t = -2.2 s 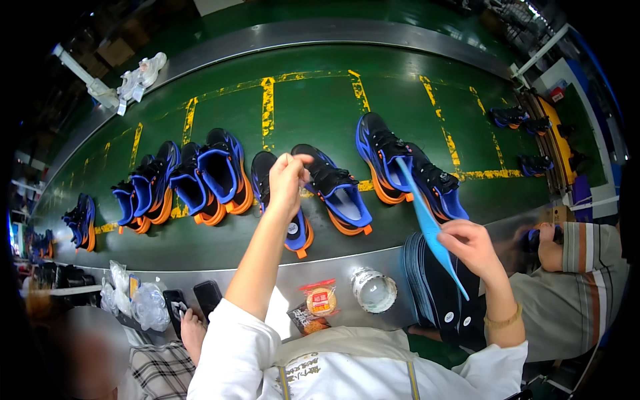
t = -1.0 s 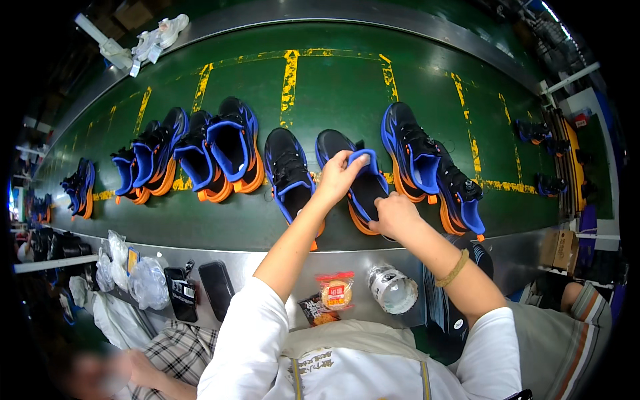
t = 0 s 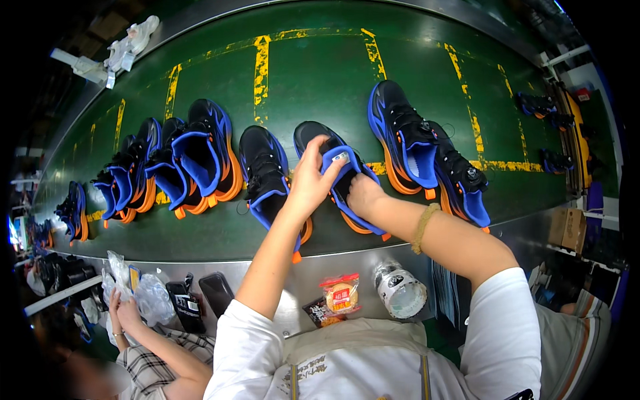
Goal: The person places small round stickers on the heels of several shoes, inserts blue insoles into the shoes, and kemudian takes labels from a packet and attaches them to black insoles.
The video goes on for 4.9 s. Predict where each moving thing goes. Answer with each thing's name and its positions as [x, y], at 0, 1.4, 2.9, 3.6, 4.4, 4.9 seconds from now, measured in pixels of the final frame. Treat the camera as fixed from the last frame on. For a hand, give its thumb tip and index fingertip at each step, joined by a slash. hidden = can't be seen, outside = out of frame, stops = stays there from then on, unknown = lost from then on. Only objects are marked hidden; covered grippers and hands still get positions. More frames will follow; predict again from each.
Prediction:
black, blue and orange sneaker: [401, 137] [401, 137] [431, 171] [429, 164] [435, 162] [439, 163]
black, blue and orange sneaker: [460, 178] [456, 145] [456, 138] stops
blue and black insole: [345, 186] [355, 200] stops
blue and black insole: hidden hidden [448, 183] [424, 178] [420, 177] [416, 178]
left hand: [344, 159]/[333, 142] [428, 312]/[432, 300] [412, 134]/[406, 136] [419, 141]/[408, 145] [421, 143]/[414, 148] [421, 143]/[414, 152]
right hand: [359, 205]/[362, 199] [456, 169]/[464, 166] [465, 211]/[465, 209] [434, 196]/[435, 194] [428, 193]/[428, 191] [425, 192]/[421, 189]

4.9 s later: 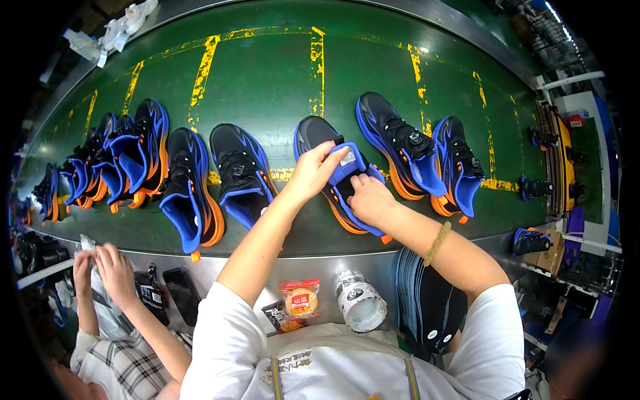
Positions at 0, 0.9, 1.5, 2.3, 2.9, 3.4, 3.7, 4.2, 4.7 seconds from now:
black, blue and orange sneaker: [337, 175] [336, 152] [340, 170] [357, 176] outside outside outside outside [326, 206]
blue and black insole: [347, 188] [351, 185] [354, 183] [364, 197] hidden hidden hidden [341, 236] [341, 236]
left hand: [345, 150]/[338, 160] [359, 167]/[352, 152] [345, 147]/[340, 152] [349, 180]/[347, 174] [382, 298]/[385, 290] outside outside [327, 366]/[339, 349] [325, 216]/[316, 207]
right hand: [354, 204]/[353, 200] [341, 198]/[340, 183] [364, 209]/[362, 200] [367, 230]/[366, 216] [340, 208]/[335, 190] [294, 272]/[277, 249] [350, 247]/[334, 218] [449, 321]/[476, 290] [461, 334]/[483, 319]

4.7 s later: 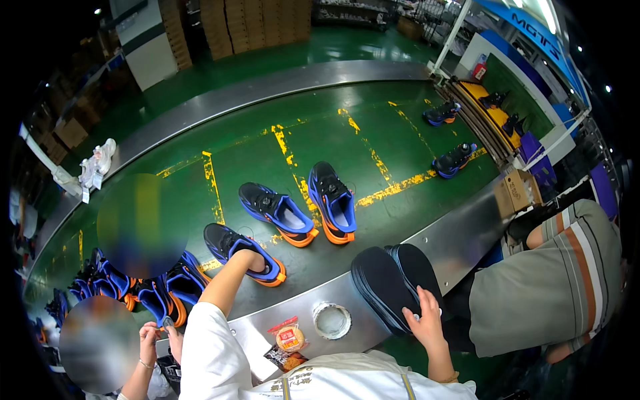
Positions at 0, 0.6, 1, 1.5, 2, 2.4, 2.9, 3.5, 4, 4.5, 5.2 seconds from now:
black, blue and orange sneaker: [278, 213] [271, 213] [292, 231] [291, 233] [285, 232] [288, 232] [292, 237] [292, 238] [295, 241] [283, 233] [289, 241]
blue and black insole: hidden [419, 271] [389, 226] [326, 258] [291, 235] [295, 234] [300, 243] [301, 244] [307, 245] stops
left hand: [257, 266]/[254, 264] [273, 201]/[252, 184] [278, 206]/[268, 216] [278, 206]/[276, 222] [276, 213]/[272, 222] [277, 213]/[279, 226] [280, 218]/[280, 231] [280, 222]/[270, 213] [301, 248]/[292, 234] [284, 231]/[276, 223] [267, 223]/[259, 225]
right hand: [407, 310]/[421, 286] [425, 298]/[435, 279] [404, 241]/[403, 242] [316, 256]/[323, 256] [300, 247]/[306, 239] [308, 249]/[311, 246] [308, 254]/[311, 249] [316, 265]/[324, 260] [333, 276]/[336, 273] [306, 267]/[303, 253] [360, 267]/[355, 250]

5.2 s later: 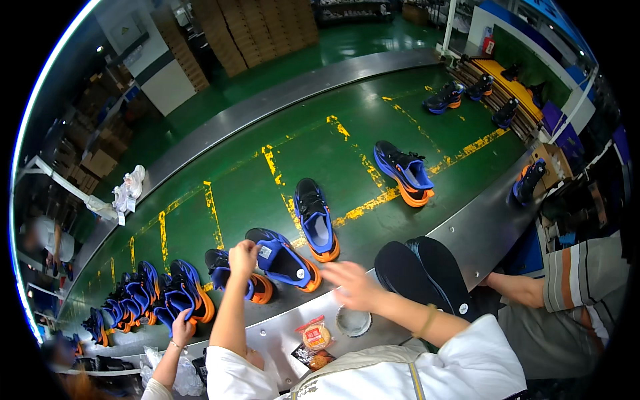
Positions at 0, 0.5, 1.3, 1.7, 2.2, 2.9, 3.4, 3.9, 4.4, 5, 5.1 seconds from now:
black, blue and orange sneaker: [315, 219] [320, 219] [337, 227] [335, 224] [338, 226] [341, 228] [336, 225] [337, 226] [336, 231] [321, 226] [321, 226]
blue and black insole: [405, 275] [411, 275] [348, 228] [349, 230] [346, 223] [351, 226] [345, 230] [345, 224] stops
blue and black insole: hidden hidden hidden hidden hidden hidden hidden [466, 247] [466, 247] [481, 246] [496, 240]
left hand: [257, 245]/[252, 246] [313, 221]/[303, 197] [333, 207]/[332, 209] [341, 222]/[317, 207] [327, 209]/[328, 216] [332, 211]/[327, 209] [333, 216]/[323, 206] [327, 226]/[321, 225] [307, 217]/[306, 215] [411, 170]/[400, 153] [407, 166]/[399, 155]
right hand: [337, 288]/[328, 272] [417, 311]/[431, 293] [362, 239]/[363, 238] [360, 248]/[364, 237] [354, 239]/[357, 238] [359, 245]/[357, 242] [360, 257]/[364, 251] [375, 263]/[368, 252] [467, 261]/[470, 237] [491, 268]/[493, 254] [501, 257]/[501, 250]

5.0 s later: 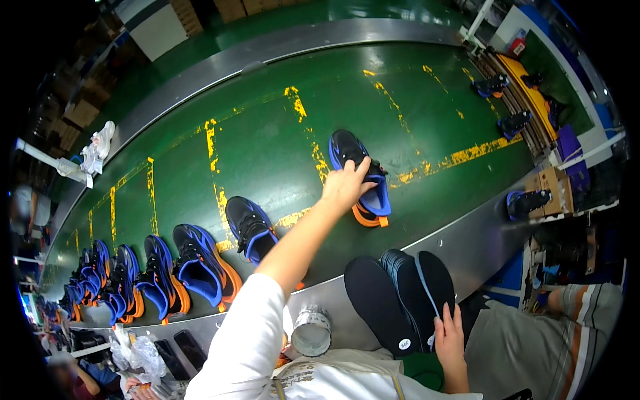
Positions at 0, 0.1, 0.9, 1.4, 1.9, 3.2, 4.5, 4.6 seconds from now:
black, blue and orange sneaker: [360, 178] [360, 178] [313, 207] [308, 199] [309, 200] [296, 210] [294, 214] [294, 215]
blue and black insole: [436, 290] [455, 289] [335, 219] [319, 204] hidden [310, 226] stops
left hand: [372, 181]/[364, 157] [369, 175]/[364, 157] [307, 181]/[302, 195] [308, 172]/[298, 176] [299, 177]/[293, 189] [300, 215]/[286, 215] [309, 235]/[310, 231] [310, 235]/[311, 231]
right hand: [437, 322]/[446, 306] [453, 314]/[457, 304] [337, 215]/[341, 215] [323, 228]/[336, 210] [314, 212]/[316, 210] [343, 262]/[347, 257] [342, 256]/[340, 244] [342, 256]/[340, 244]

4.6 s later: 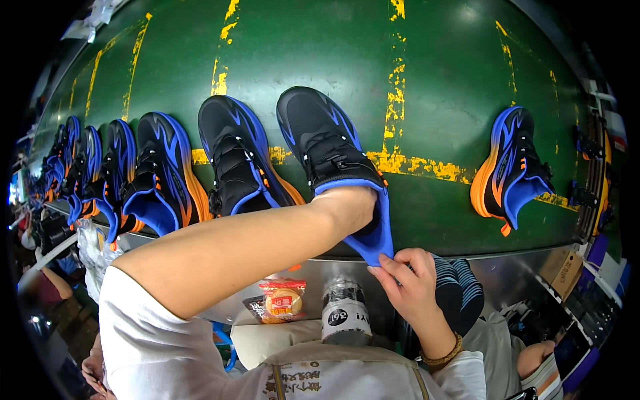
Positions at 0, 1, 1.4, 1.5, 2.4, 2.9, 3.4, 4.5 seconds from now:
black, blue and orange sneaker: [510, 168] [510, 168] [517, 171] [519, 170] [518, 178] [523, 263] stops
dark snack packet: [260, 308] [260, 308] [260, 308] [260, 308] [260, 308] [260, 308] [295, 316] outside
left hand: [344, 210]/[347, 201] [344, 211]/[349, 200] [379, 343]/[397, 337] [378, 332]/[394, 329] [353, 327]/[358, 324] [311, 288]/[289, 280] [292, 291]/[277, 276] [371, 378]/[375, 371]
right hand: [375, 271]/[383, 259] [371, 269]/[379, 256] [499, 202]/[510, 197] [515, 191]/[519, 186] [507, 217]/[519, 203] outside outside [380, 383]/[379, 383]

